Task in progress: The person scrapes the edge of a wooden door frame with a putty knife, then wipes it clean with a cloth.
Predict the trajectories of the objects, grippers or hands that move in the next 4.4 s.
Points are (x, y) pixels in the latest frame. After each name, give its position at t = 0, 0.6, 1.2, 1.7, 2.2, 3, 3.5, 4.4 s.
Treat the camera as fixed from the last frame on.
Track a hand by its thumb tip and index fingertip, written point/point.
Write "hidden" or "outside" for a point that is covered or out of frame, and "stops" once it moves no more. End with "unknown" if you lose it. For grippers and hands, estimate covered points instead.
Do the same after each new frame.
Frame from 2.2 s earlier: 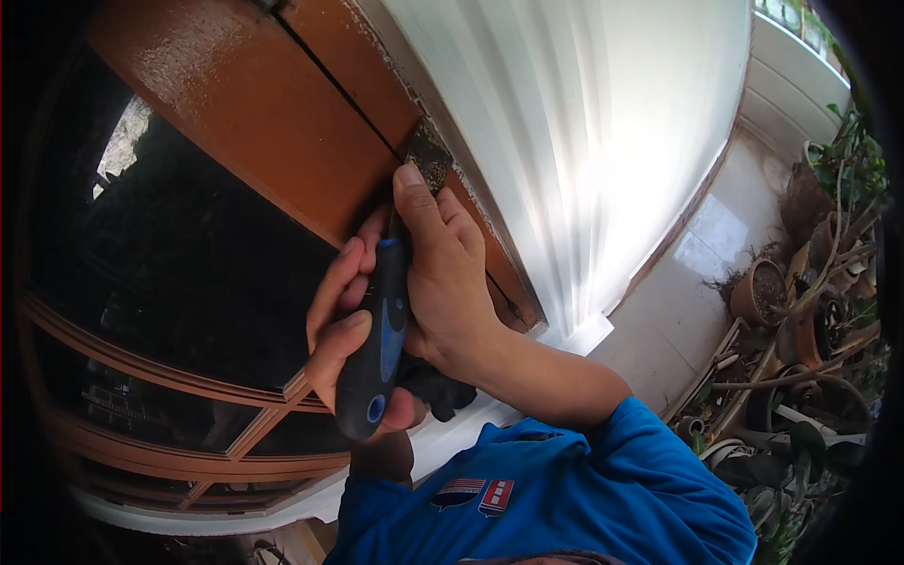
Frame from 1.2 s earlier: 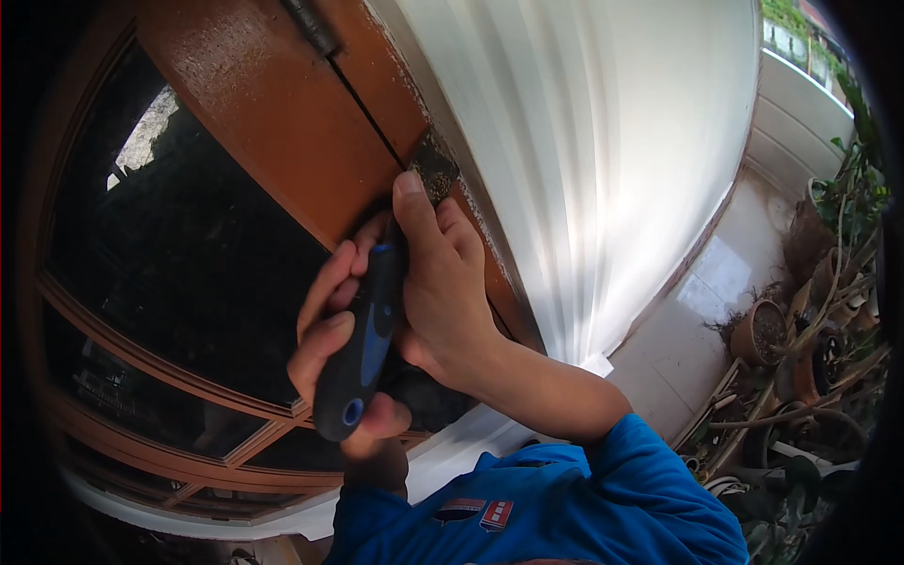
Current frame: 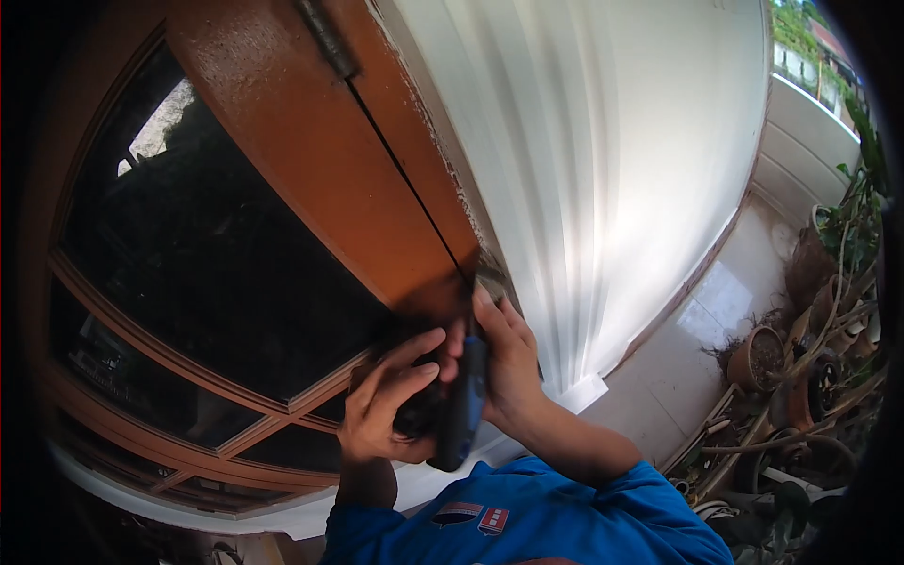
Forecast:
putty knife with black and blue handle: (472, 350) (551, 405) (590, 397) (596, 400) (592, 416) (608, 414) (607, 420) (611, 420)
dark grey cloth: (417, 403) (391, 129) (438, 162) (429, 176) (489, 300) (500, 329) (446, 229) (487, 333)
left hand: (456, 433)/(431, 364) (358, 164)/(333, 156) (419, 175)/(424, 123) (445, 215)/(419, 145) (492, 325)/(490, 299) (502, 344)/(500, 318) (472, 260)/(447, 202) (498, 348)/(488, 319)
right hand: (484, 291)/(468, 300) (546, 382)/(540, 390) (581, 378)/(578, 385) (587, 380)/(583, 385) (583, 398)/(579, 402) (599, 397)/(596, 402) (598, 404)/(595, 408) (598, 411)/(596, 414)

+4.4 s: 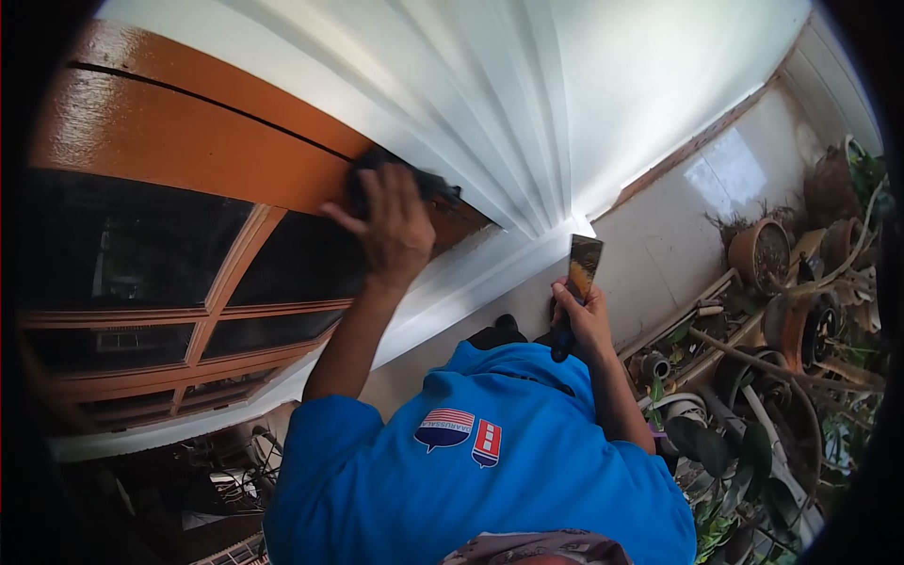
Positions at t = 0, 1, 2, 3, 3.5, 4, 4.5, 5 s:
putty knife with black and blue handle: (573, 299) hidden (408, 365) (405, 349) (412, 355) (415, 356) (410, 357) (393, 351)
dark grey cloth: (398, 182) (480, 342) (456, 234) (452, 206) (422, 219) (472, 227) (475, 228) (424, 230)
left hand: (415, 200)/(396, 164) (478, 335)/(493, 327) (403, 372)/(421, 338) (395, 349)/(420, 332) (404, 355)/(426, 337) (410, 356)/(432, 340) (409, 356)/(430, 343) (390, 352)/(411, 340)
right hand: (556, 285)/(556, 286) (496, 343)/(507, 325) (452, 265)/(460, 246) (447, 235)/(447, 210) (426, 243)/(418, 217) (463, 245)/(474, 222) (464, 245)/(480, 220) (400, 258)/(414, 226)

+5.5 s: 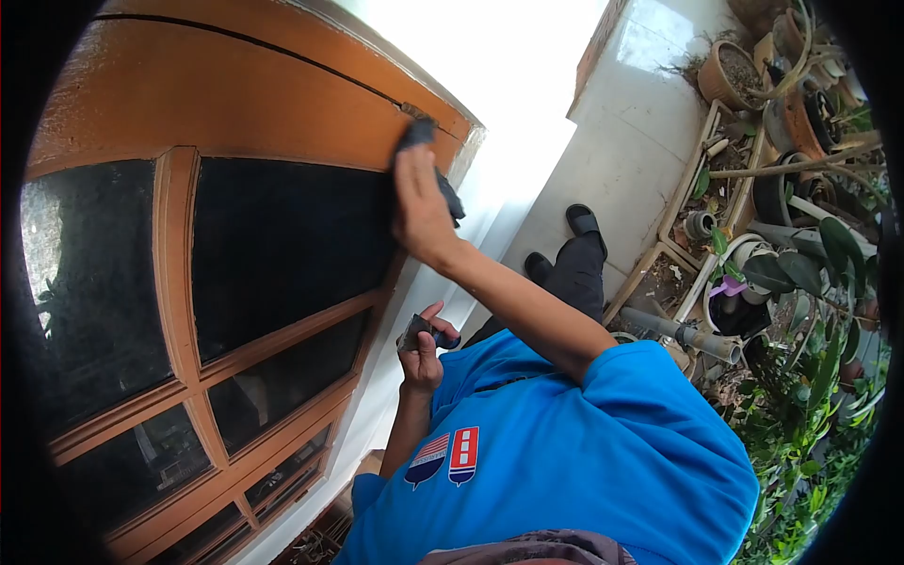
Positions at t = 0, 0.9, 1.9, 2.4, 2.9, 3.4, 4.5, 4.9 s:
putty knife with black and blue handle: (425, 332) (434, 337) (415, 331) (391, 367) (392, 366) (380, 365) (430, 325) (399, 427)
dark grey cloth: (424, 158) (457, 176) (396, 243) (406, 224) (402, 276) (485, 298) (458, 378) (422, 416)
left hand: (424, 333)/(443, 307) (432, 340)/(448, 312) (421, 343)/(439, 315) (400, 369)/(413, 335) (395, 372)/(395, 339) (369, 362)/(382, 347) (455, 350)/(473, 327) (431, 397)/(427, 382)
right hand: (409, 200)/(409, 152) (436, 213)/(439, 166) (404, 252)/(390, 198) (385, 264)/(360, 256) (366, 235)/(330, 231) (471, 268)/(435, 276) (452, 380)/(448, 363) (431, 455)/(426, 441)

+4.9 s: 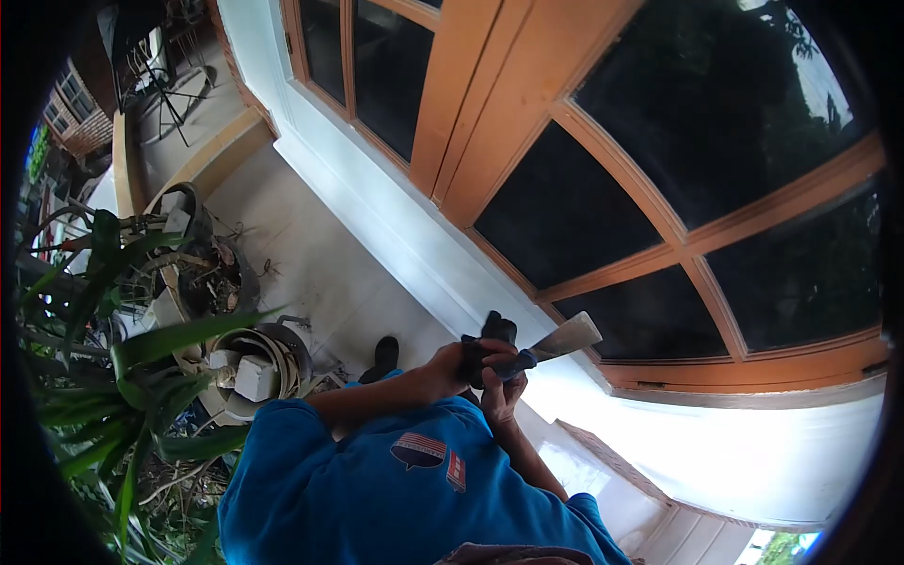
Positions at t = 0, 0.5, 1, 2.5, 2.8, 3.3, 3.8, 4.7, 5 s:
putty knife with black and blue handle: (531, 357) (550, 374) (572, 331) (541, 335) (544, 336) (523, 333) (504, 327) (511, 305) (482, 273)
dark grey cloth: (487, 346) (427, 174) (441, 147) (418, 90) (400, 76) (404, 176) (439, 196) (421, 173) (395, 175)
left hand: (477, 340)/(495, 341) (464, 189)/(443, 175) (494, 180)/(469, 154) (468, 110)/(445, 85) (449, 109)/(425, 86) (427, 169)/(411, 164) (473, 208)/(457, 192) (459, 185)/(437, 165) (417, 171)/(399, 164)
right hand: (488, 373)/(488, 361) (518, 380)/(527, 362) (545, 350)/(547, 332) (523, 360)/(526, 347) (526, 357)/(528, 344) (506, 350)/(512, 339) (491, 349)/(493, 336) (503, 329)/(503, 318) (481, 295)/(483, 285)

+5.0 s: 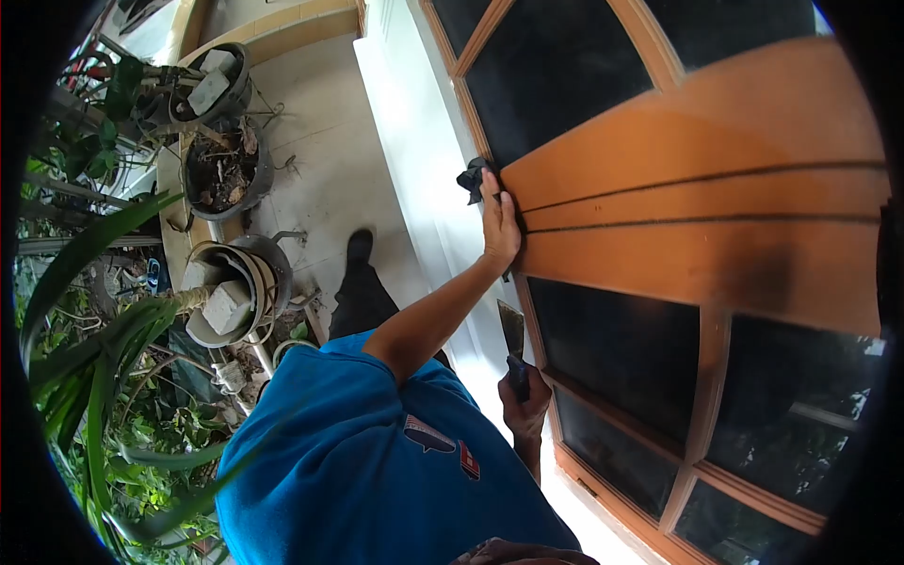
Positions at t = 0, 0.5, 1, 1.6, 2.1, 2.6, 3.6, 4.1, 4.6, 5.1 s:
putty knife with black and blue handle: (516, 356) (449, 219) (456, 168) (456, 122) (457, 99) (449, 78) (388, 96) (378, 116) (449, 72) (447, 66)
dark grey cloth: (477, 179) (430, 59) (428, 58) (429, 127) (437, 121) (408, 131) (386, 98) (373, 132) (413, 121) (418, 125)
left hand: (506, 191)/(488, 168) (450, 61)/(439, 56) (454, 68)/(441, 55) (440, 117)/(439, 105) (459, 92)/(453, 91) (450, 93)/(444, 78) (380, 101)/(382, 92) (356, 129)/(358, 120) (457, 101)/(439, 79) (456, 86)/(446, 82)
right hand: (502, 378)/(509, 368) (439, 239)/(446, 225) (440, 192)/(451, 174) (451, 140)/(467, 125) (452, 116)/(465, 100) (445, 72)/(455, 71) (396, 109)/(395, 91) (388, 128)/(389, 110) (444, 67)/(451, 59) (434, 56)/(442, 51)

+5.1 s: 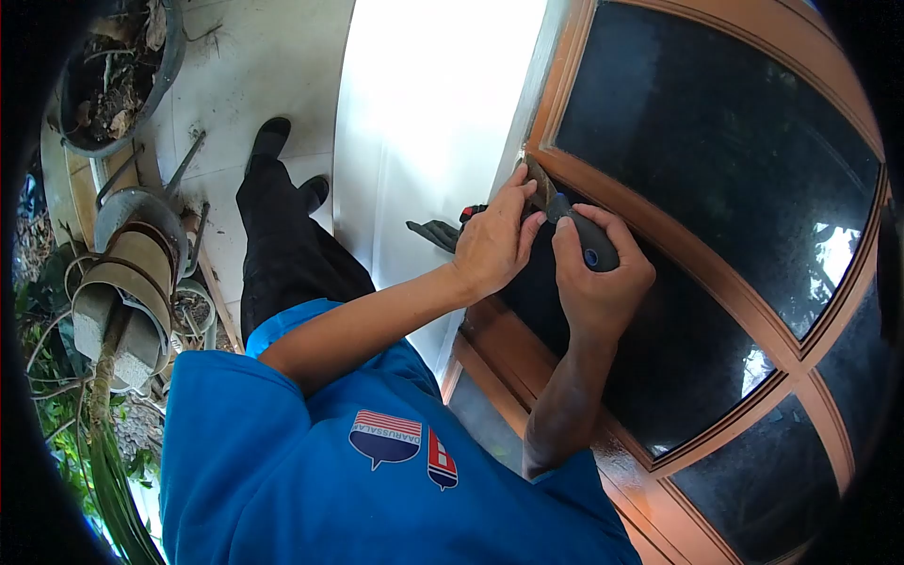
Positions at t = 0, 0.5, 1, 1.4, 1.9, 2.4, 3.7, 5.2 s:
putty knife with black and blue handle: (558, 206) (553, 202) (554, 200) (603, 255) (591, 301) (595, 313) (544, 206) (547, 197)
dark grey cloth: (451, 230) (451, 230) (453, 225) (513, 188) (525, 161) (517, 164) (442, 222) (442, 220)
left hand: (538, 217)/(528, 184) (533, 208)/(527, 183) (530, 206)/(527, 178) (515, 201)/(517, 176) (523, 189)/(533, 156) (524, 194)/(537, 159) (522, 204)/(529, 170) (524, 198)/(530, 167)
right hand: (568, 222)/(582, 211) (562, 213)/(576, 207) (561, 211)/(577, 202) (622, 297)/(633, 276) (602, 350)/(618, 328) (596, 361)/(618, 340) (552, 219)/(566, 213) (559, 213)/(571, 209)

